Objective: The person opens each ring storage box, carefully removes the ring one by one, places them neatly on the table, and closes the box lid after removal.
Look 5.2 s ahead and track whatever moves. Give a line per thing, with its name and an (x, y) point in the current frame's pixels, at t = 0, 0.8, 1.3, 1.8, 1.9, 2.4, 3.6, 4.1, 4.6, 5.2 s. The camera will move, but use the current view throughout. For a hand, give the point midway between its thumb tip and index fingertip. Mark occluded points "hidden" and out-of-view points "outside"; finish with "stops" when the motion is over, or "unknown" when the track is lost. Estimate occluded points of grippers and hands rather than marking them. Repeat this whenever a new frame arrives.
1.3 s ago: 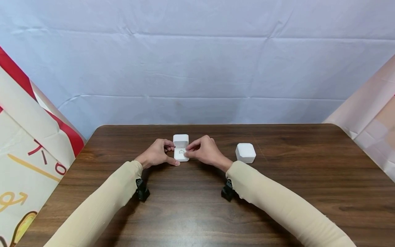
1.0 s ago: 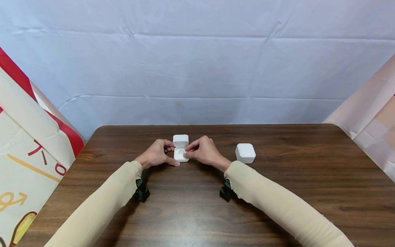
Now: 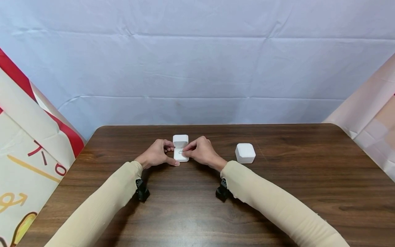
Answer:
silver ring: (181, 152) (181, 152) (182, 151) (183, 150) (183, 150) (184, 159) (181, 181) stops
right hand: (187, 153) (188, 152) (188, 152) (190, 151) (191, 150) (191, 160) (187, 180) stops

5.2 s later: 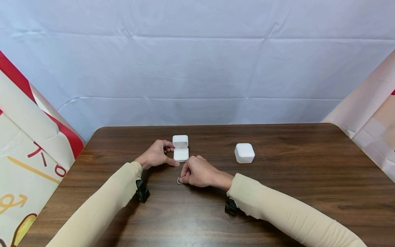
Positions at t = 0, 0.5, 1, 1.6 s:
right hand: (185, 180) (185, 180) (187, 177) (193, 156)

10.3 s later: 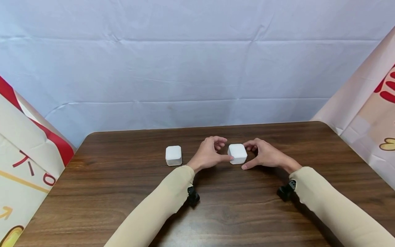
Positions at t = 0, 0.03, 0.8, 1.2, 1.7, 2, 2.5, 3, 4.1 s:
left hand: (235, 150) (235, 150) (239, 152) (240, 152) (240, 152) (240, 152) (240, 149) (240, 147) (239, 143)

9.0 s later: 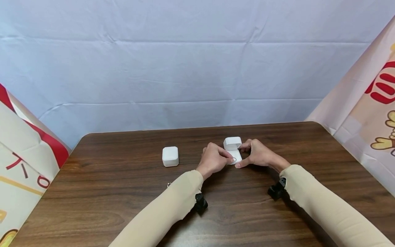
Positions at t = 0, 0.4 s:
silver ring: (234, 159) (242, 176)
left hand: (238, 161) (245, 177)

